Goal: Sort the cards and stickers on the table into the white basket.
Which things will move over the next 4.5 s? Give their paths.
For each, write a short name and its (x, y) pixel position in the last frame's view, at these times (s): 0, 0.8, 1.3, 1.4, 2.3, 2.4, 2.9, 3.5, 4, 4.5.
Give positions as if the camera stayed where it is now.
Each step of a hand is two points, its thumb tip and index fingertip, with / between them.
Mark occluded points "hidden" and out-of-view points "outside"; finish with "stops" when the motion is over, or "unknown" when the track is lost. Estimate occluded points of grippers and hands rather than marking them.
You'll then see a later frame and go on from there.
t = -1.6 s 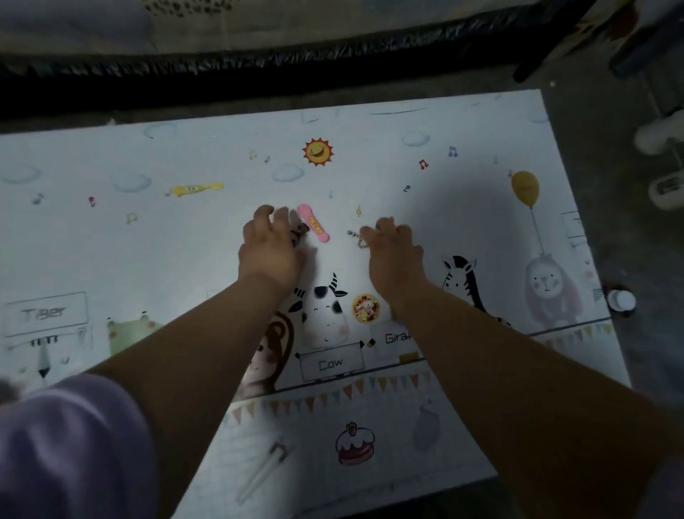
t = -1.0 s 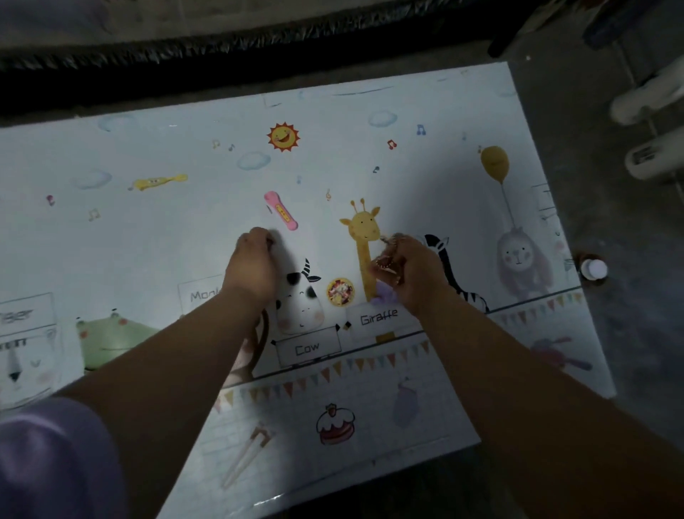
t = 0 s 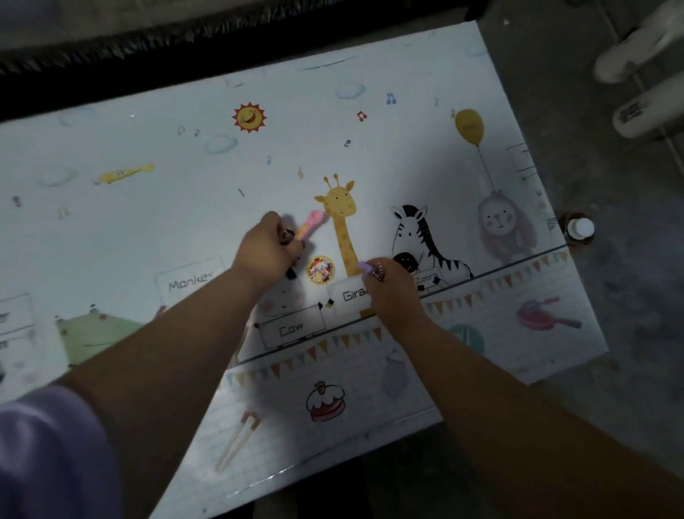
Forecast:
pink oblong hair clip: (309, 225) (326, 267) (304, 269) (280, 263) hidden hidden hidden outside outside outside
small purple clip: (367, 268) (380, 307) (384, 341) (383, 350) hidden hidden outside hidden hidden hidden
round yellow cartoon sticker: (320, 270) (330, 278) (333, 294) (316, 294) hidden hidden outside outside outside outside
left hand: (300, 237)/(284, 236) (337, 288)/(329, 269) (367, 335)/(330, 330) (347, 336)/(291, 351) unknown
right hand: (367, 268)/(357, 274) (378, 314)/(372, 310) (349, 302)/(358, 313) (337, 311)/(355, 331) unknown

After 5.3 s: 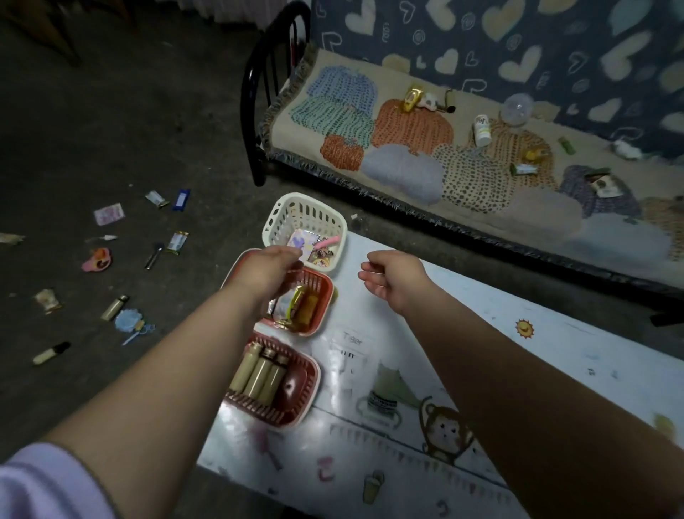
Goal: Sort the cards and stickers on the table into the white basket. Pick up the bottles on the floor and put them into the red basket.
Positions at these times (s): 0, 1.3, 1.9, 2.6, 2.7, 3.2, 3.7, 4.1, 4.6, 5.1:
red basket with white handles: (271, 379) (271, 379) (267, 372) (183, 367) (144, 360) outside outside outside (6, 287) (36, 302)
left hand: (299, 254)/(303, 256) (68, 402)/(67, 409) (207, 375)/(206, 357) (91, 389)/(101, 389) (38, 396)/(51, 395) outside outside outside outside outside
right hand: (370, 258)/(368, 259) (271, 414)/(262, 416) (287, 391)/(293, 389) (193, 368)/(197, 364) (152, 360)/(153, 349) outside outside outside (22, 275)/(7, 272) (85, 304)/(93, 299)

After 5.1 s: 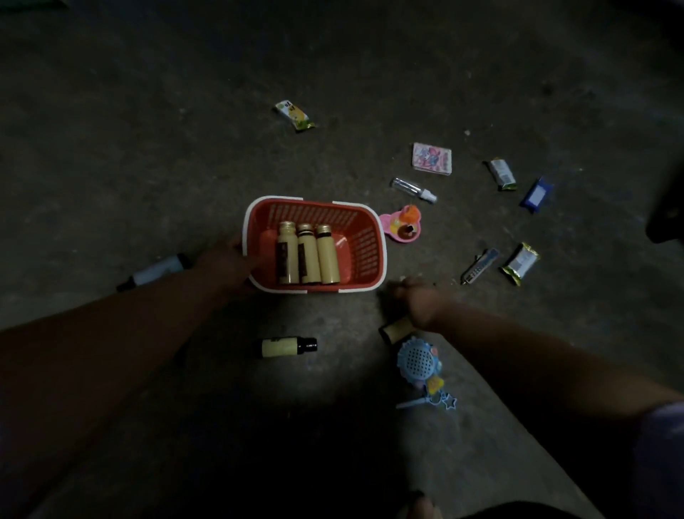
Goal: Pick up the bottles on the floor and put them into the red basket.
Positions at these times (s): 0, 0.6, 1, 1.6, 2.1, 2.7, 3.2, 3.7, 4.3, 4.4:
red basket with white handles: (314, 245) (299, 247) (299, 239) (241, 228) (238, 238) (147, 197) (51, 204) (134, 206) (258, 216) (278, 221)
tan bottle with gold cap: (398, 331) (405, 229) (307, 234) (207, 238) (205, 245) (116, 213) (20, 225) (106, 223) (231, 226) (249, 229)
dark bottle with yellow label: (287, 347) (287, 347) (287, 347) (275, 348) (247, 239) (107, 214) (12, 229) (97, 222) (217, 222) (237, 225)
dark bottle with light blue label: (156, 273) (156, 273) (156, 273) (156, 273) (156, 273) (156, 273) (148, 280) (267, 195) (257, 208) (276, 223)
left hand: (263, 262)/(258, 239) (255, 266)/(247, 247) (250, 265)/(250, 244) (198, 253)/(198, 228) (191, 262)/(189, 240) (107, 236)/(104, 222) (25, 247)/(11, 235) (99, 243)/(89, 230) (214, 246)/(214, 227) (232, 249)/(232, 230)
right hand: (390, 302)/(389, 293) (393, 240)/(410, 235) (291, 238)/(307, 221) (268, 348)/(267, 315) (227, 253)/(239, 234) (196, 230)/(177, 228) (144, 290)/(145, 259) (241, 224)/(243, 206) (253, 242)/(253, 223) (281, 243)/(277, 229)

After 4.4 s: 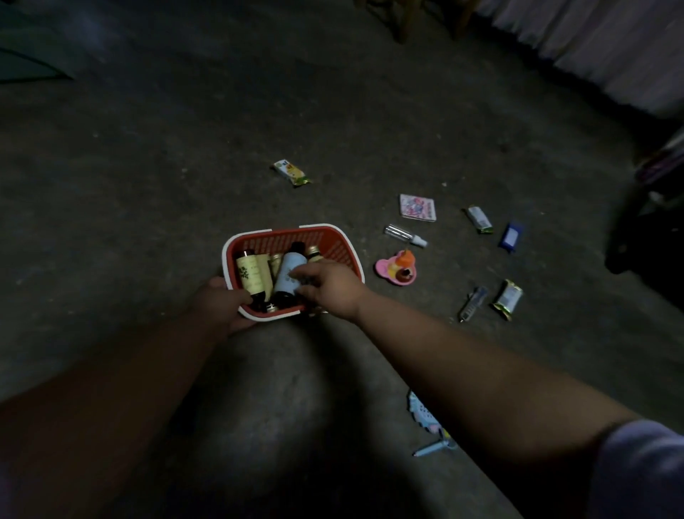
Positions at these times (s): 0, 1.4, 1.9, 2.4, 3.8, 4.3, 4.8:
red basket with white handles: (293, 272) (521, 68) hidden hidden hidden outside outside
tan bottle with gold cap: (266, 280) (461, 62) hidden hidden outside outside outside
dark bottle with yellow label: (251, 277) (403, 72) hidden hidden outside outside outside
dark bottle with light blue label: (290, 274) (515, 99) hidden hidden hidden outside outside
left hand: (251, 301)/(248, 283) outside/(351, 28) unknown
right hand: (299, 293)/(293, 279) (629, 128)/(633, 96) unknown

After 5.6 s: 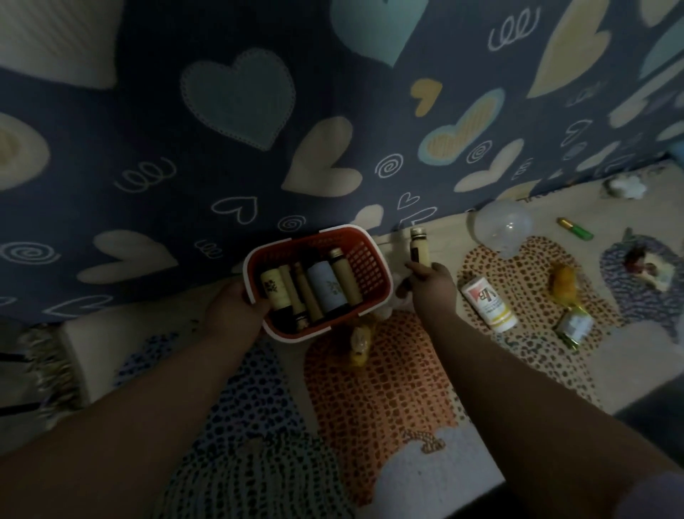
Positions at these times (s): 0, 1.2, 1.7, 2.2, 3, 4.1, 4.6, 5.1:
red basket with white handles: (317, 284) outside outside outside outside outside outside outside
tan bottle with gold cap: (293, 296) outside outside outside hidden hidden hidden hidden
dark bottle with yellow label: (277, 292) outside outside outside outside outside outside outside
dark bottle with light blue label: (326, 286) outside outside outside outside hidden outside outside
tan bottle with gold cap: (420, 250) outside outside outside outside hidden outside outside
small green and gold tube: (575, 228) (575, 228) (575, 228) (575, 228) hidden outside outside outside
left hand: (269, 296)/(261, 284) outside unknown
right hand: (416, 281)/(412, 269) outside outside outside outside outside outside outside

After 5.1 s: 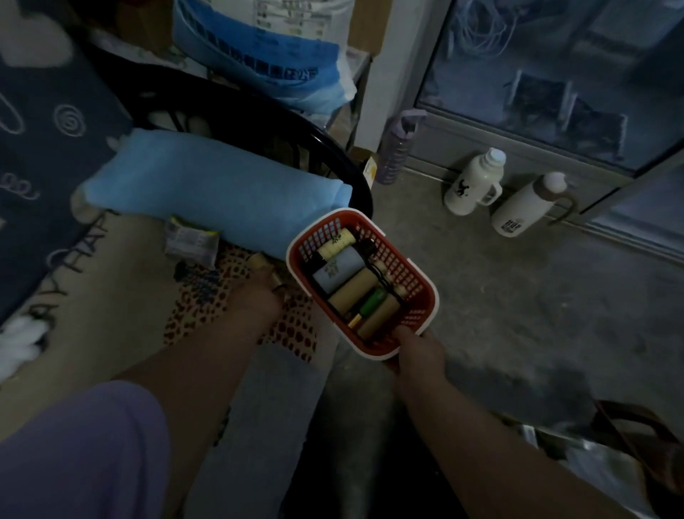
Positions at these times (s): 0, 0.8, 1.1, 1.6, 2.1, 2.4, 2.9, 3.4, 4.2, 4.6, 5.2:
red basket with white handles: (362, 284) (327, 239) (203, 246) outside outside outside outside hidden hidden hidden hidden
dark bottle with yellow label: (336, 245) (217, 227) (127, 214) outside outside outside outside hidden hidden hidden hidden
dark bottle with light blue label: (339, 270) (234, 259) (158, 251) outside outside outside outside hidden hidden hidden hidden
tan bottle with gold cap: (355, 289) (331, 240) (204, 259) outside outside outside outside hidden hidden hidden hidden
small green and gold tube: (367, 307) (345, 273) (262, 318) (59, 430) outside outside outside hidden hidden hidden hidden
tan bottle with gold cap: (265, 270) (297, 186) (264, 248) outside outside outside outside hidden hidden hidden hidden
left hand: (283, 286)/(268, 270) (311, 212)/(302, 179) (305, 300)/(285, 208) unknown
right hand: (391, 333)/(394, 322) (379, 287)/(377, 275) (295, 282)/(282, 271) outside outside outside outside unknown

